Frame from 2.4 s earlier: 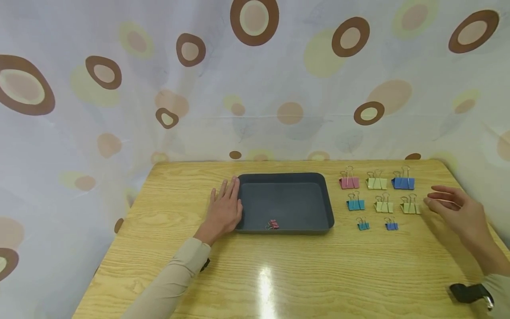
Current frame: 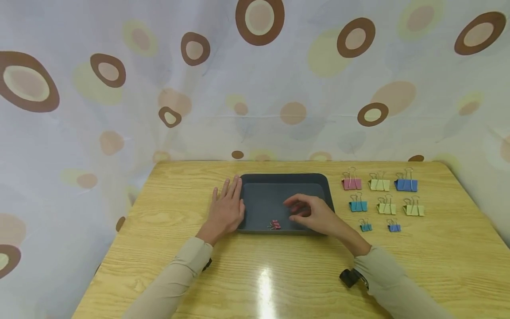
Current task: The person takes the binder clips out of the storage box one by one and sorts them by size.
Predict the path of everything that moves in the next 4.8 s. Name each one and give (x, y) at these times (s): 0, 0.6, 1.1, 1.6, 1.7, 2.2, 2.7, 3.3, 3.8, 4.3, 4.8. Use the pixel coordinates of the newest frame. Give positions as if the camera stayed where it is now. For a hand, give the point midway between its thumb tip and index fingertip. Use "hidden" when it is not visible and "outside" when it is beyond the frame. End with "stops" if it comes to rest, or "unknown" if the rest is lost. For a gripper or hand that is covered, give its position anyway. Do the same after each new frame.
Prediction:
small pink binder clip: (276, 225) (276, 225) (276, 224) (278, 215) (278, 215) (285, 209) (304, 209) (338, 216) (373, 217) (407, 223) (416, 228)
right hand: (292, 209) (280, 220) (280, 221) (281, 216) (281, 215) (288, 210) (308, 207) (342, 213) (375, 215) (410, 220) (422, 225)

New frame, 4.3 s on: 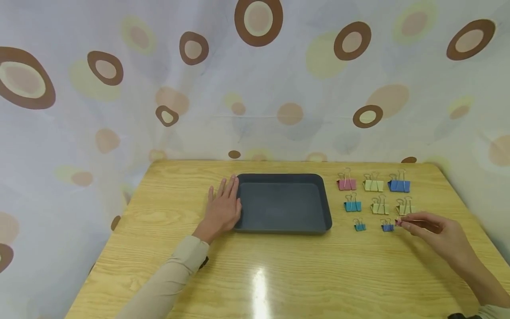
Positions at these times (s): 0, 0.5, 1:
small pink binder clip: (399, 222) (408, 228) (410, 229)
right hand: (403, 220) (414, 224) (414, 224)

